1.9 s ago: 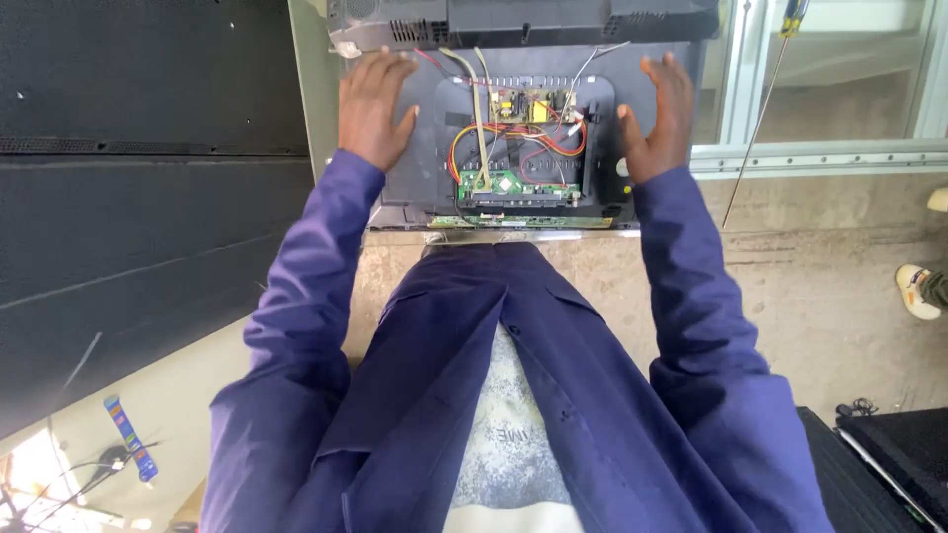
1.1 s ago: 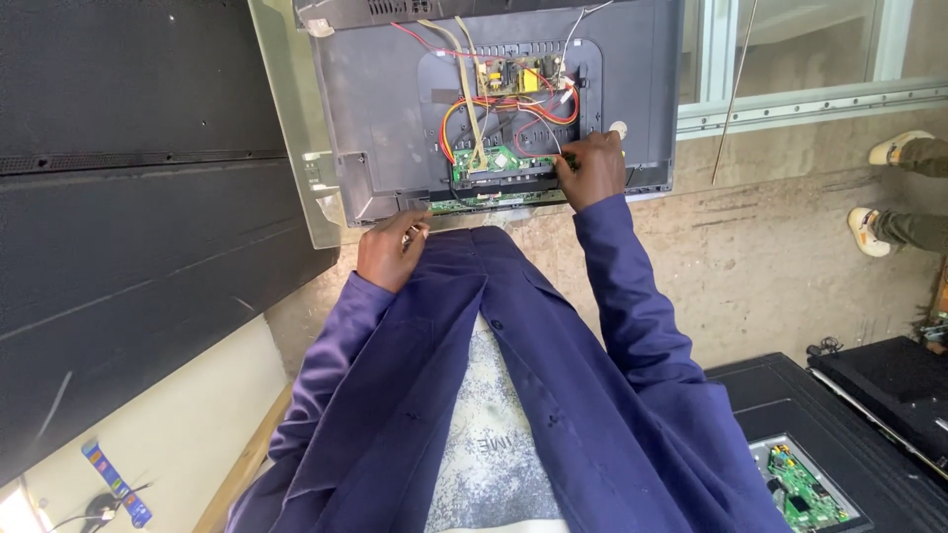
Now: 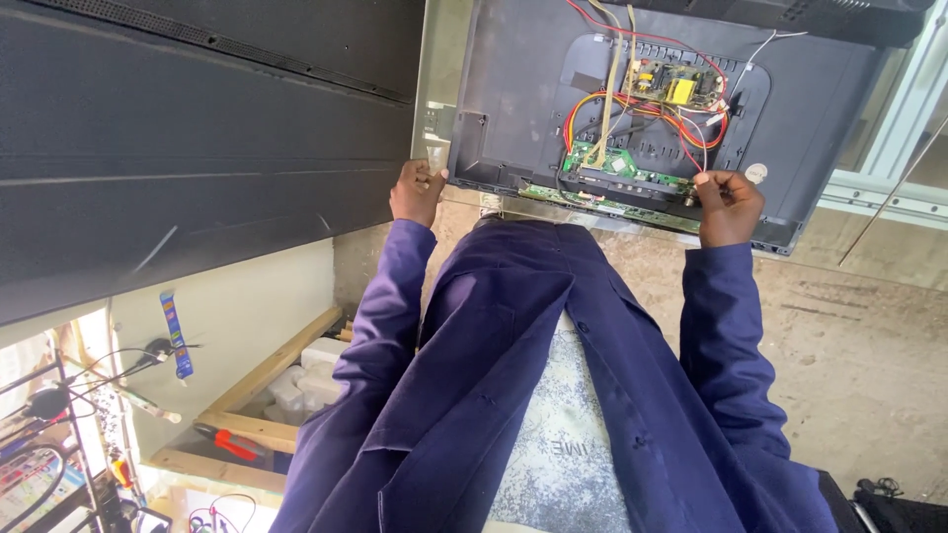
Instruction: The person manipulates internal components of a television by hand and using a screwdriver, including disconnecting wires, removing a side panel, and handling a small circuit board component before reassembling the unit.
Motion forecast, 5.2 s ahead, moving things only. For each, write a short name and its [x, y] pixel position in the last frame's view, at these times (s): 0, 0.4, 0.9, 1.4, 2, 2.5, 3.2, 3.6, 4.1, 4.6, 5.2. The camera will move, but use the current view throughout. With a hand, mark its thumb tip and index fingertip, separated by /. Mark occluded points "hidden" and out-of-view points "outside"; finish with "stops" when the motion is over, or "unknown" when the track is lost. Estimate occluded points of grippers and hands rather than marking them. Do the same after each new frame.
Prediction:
clear plastic tape piece: [436, 154] [420, 163] [406, 172] [416, 184] [389, 210] [437, 277] [571, 304] [578, 234] [593, 240] [684, 204] [829, 147]
thin red and white wires with connector: [693, 145] [680, 118] stops
left hand: [442, 174]/[427, 171] [429, 176]/[425, 178] [422, 175]/[418, 176] [429, 201]/[423, 200] [391, 212]/[403, 216] [436, 265]/[436, 261] [468, 206]/[467, 211] [435, 161]/[427, 161] [441, 161]/[434, 142] [456, 179]/[434, 145] [466, 146]/[451, 122]
right hand: [698, 172]/[700, 175] [692, 190]/[716, 165] [483, 244]/[479, 236] [451, 224]/[453, 218] [439, 226]/[437, 227] [443, 260]/[443, 254] [582, 301]/[584, 300] [596, 240]/[603, 239] [599, 243]/[602, 235] [849, 156]/[854, 154] [745, 197]/[799, 165]

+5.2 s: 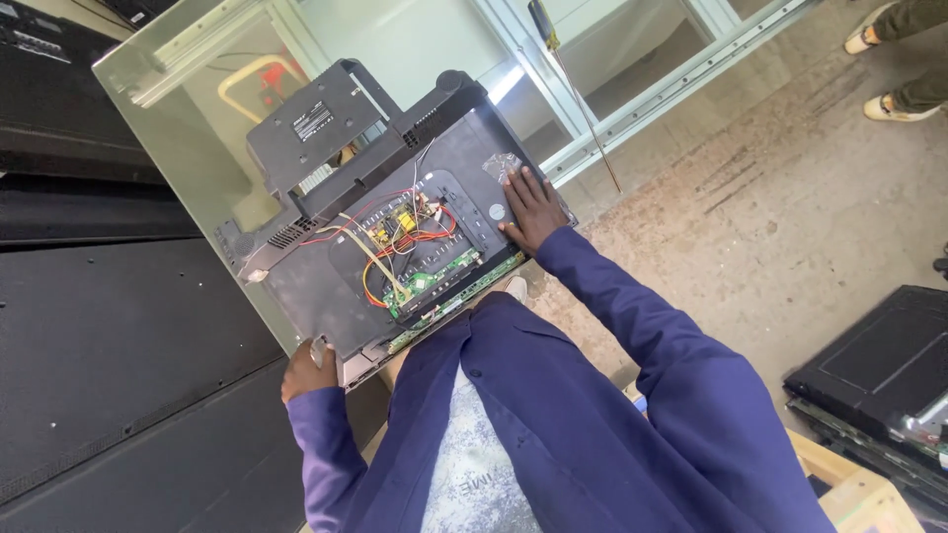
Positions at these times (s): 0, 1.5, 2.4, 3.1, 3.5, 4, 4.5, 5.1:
left hand: [329, 346]/[310, 341] [418, 300]/[419, 291] [417, 297]/[418, 290] [396, 273]/[398, 270] [381, 273]/[384, 267] [387, 286]/[389, 284] [395, 292]/[396, 284] [380, 302]/[381, 293]
right hand: [499, 224]/[504, 184] [438, 314]/[448, 262] [436, 316]/[447, 263] [440, 316]/[447, 264] [440, 317]/[448, 264] [449, 295]/[479, 236] [615, 215]/[636, 181] [495, 253]/[488, 238]

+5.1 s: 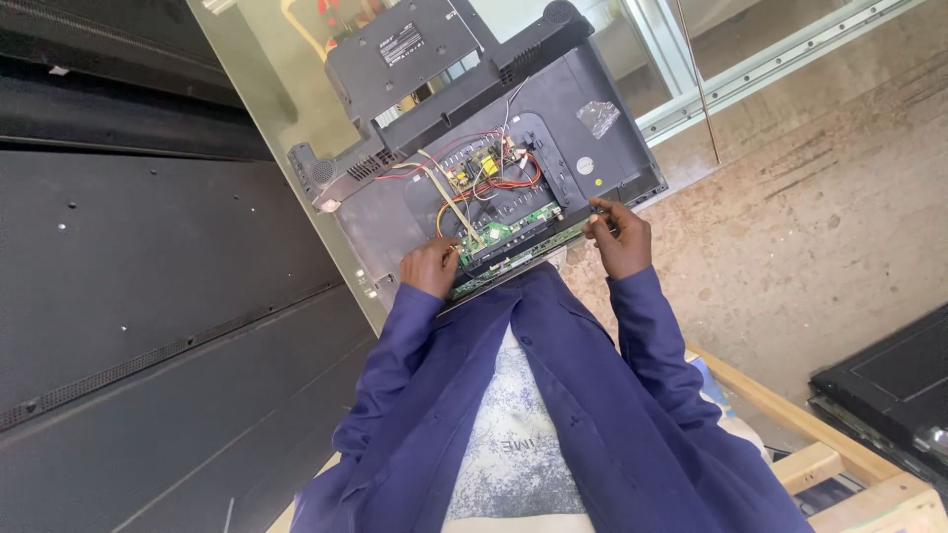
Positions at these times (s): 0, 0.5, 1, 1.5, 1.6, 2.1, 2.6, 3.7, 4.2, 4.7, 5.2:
clear plastic tape piece: [598, 117] [598, 117] [598, 117] [598, 117] [598, 117] [592, 118] [576, 125] [571, 136] stops
thin red and white wires with connector: [507, 167] [507, 167] [507, 167] [507, 167] [507, 167] [507, 167] [507, 167] [507, 167] [508, 163] [531, 161] [559, 135]
left hand: [458, 253]/[459, 244] [467, 261]/[466, 250] [467, 266]/[470, 257] [468, 269]/[468, 259] [469, 269]/[468, 259] [474, 272]/[467, 258] [475, 275]/[470, 261] [462, 266]/[457, 251] [438, 216]/[437, 212] [458, 232]/[457, 224] [424, 262]/[425, 256]
right hand: [595, 217]/[590, 200] [573, 230]/[572, 202] [570, 212]/[567, 197] [652, 202]/[648, 190] [660, 200]/[655, 187] [607, 114]/[617, 111] [597, 125]/[597, 124] [586, 127]/[600, 133] [529, 162]/[528, 155] [539, 168]/[538, 161] [556, 144]/[557, 141]

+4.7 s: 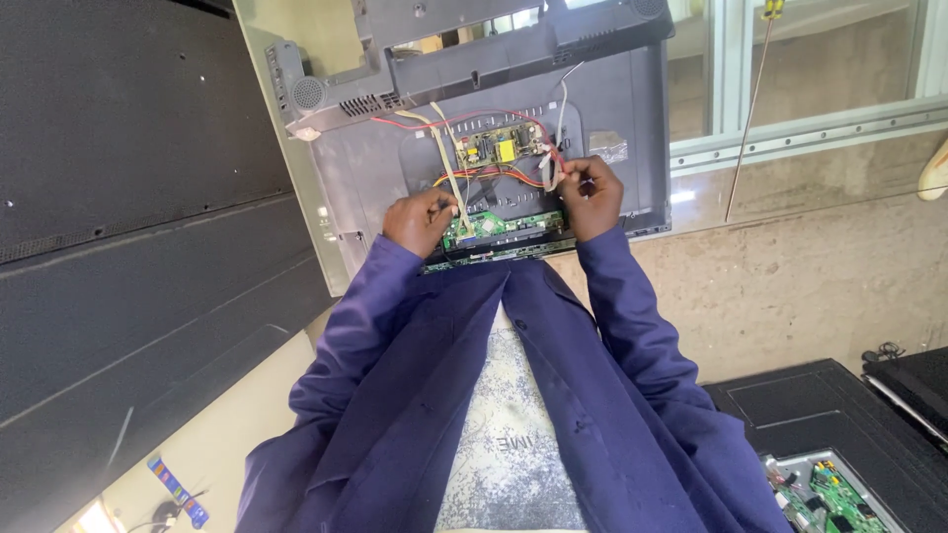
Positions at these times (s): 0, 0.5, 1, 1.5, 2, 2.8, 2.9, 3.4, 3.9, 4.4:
thin red and white wires with connector: [554, 160] [600, 157] [552, 168] [516, 185] stops
left hand: [450, 212]/[452, 203] [404, 234]/[407, 228] [391, 265]/[392, 259] [372, 284]/[374, 278] [379, 287]/[380, 282] [388, 288]/[389, 282] [389, 287]/[390, 282] [395, 282]/[395, 276] [399, 280]/[402, 273] [412, 282]/[413, 276]
right hand: [561, 174]/[563, 167] [595, 169]/[596, 164] [593, 193]/[595, 180] [576, 246]/[574, 238] [513, 277]/[510, 268] [512, 283]/[511, 271] [528, 277]/[530, 262] [560, 271]/[570, 252] [559, 271]/[566, 252] [529, 272]/[526, 261]

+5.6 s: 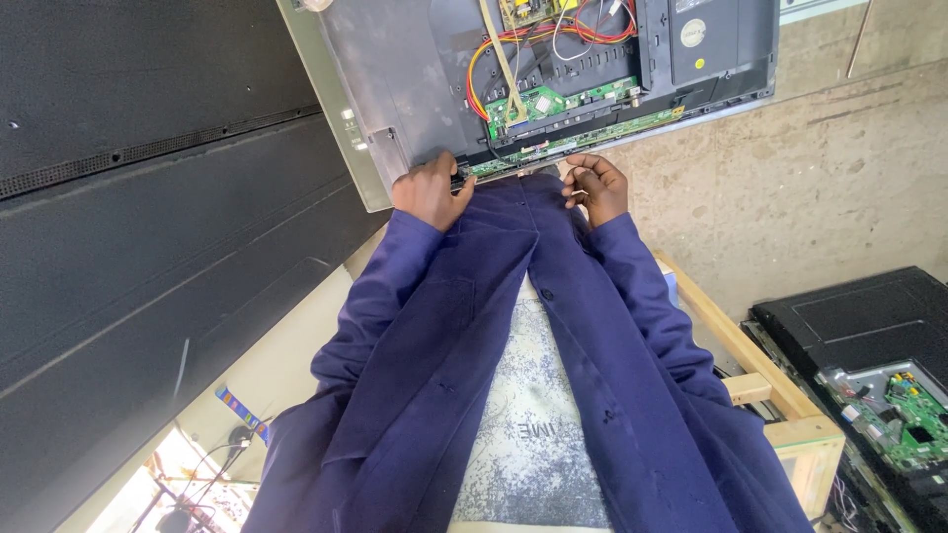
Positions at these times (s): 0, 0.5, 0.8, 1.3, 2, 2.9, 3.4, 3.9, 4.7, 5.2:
left hand: [469, 182]/[451, 175] [462, 179]/[448, 173] [467, 180]/[449, 175] [467, 179]/[450, 176] [473, 187]/[449, 179] [540, 144]/[546, 149] [545, 143]/[552, 148] [531, 145]/[552, 146] [543, 141]/[556, 135] [525, 158]/[556, 151]
right hand: [577, 170]/[570, 158] [580, 170]/[573, 159] [579, 171]/[571, 161] [578, 172]/[571, 160] [559, 168]/[558, 155] [556, 159]/[551, 182] [554, 154]/[550, 171] stops

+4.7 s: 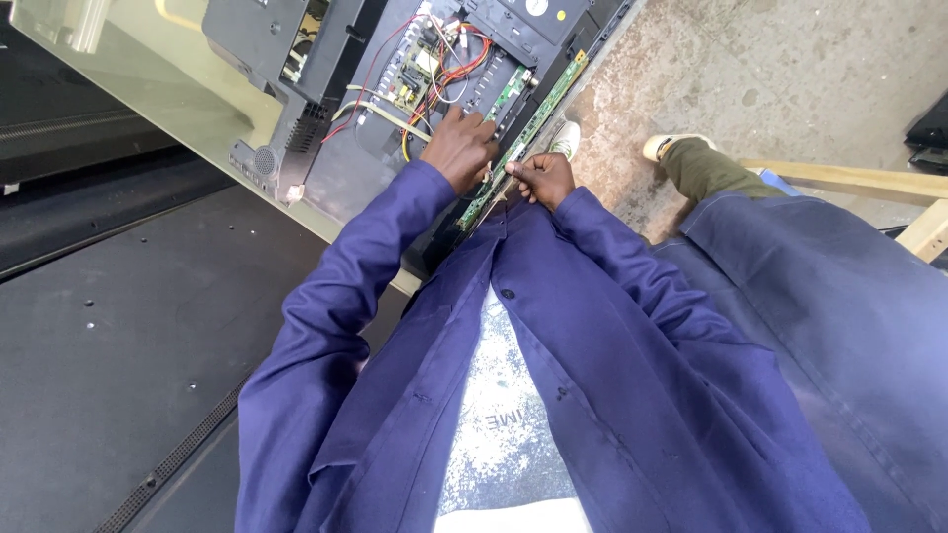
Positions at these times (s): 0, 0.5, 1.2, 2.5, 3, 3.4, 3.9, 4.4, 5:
long narrow green circuit board: [523, 139] [523, 138] [525, 135] [531, 120] [534, 116] [527, 130] stops
left hand: [484, 163]/[488, 152] [482, 184]/[496, 162] [472, 197]/[489, 179] [489, 178]/[502, 170] [495, 180]/[504, 174] [489, 185]/[502, 172] [488, 187]/[502, 176] [488, 192]/[500, 184] [486, 194]/[488, 188]
right hand: [505, 164]/[517, 177] [506, 163]/[516, 177] [505, 163]/[514, 176] [590, 29]/[590, 37] [578, 46]/[577, 46] [577, 75]/[565, 56] [563, 90]/[564, 56] [564, 91]/[567, 58] [566, 99]/[568, 64]

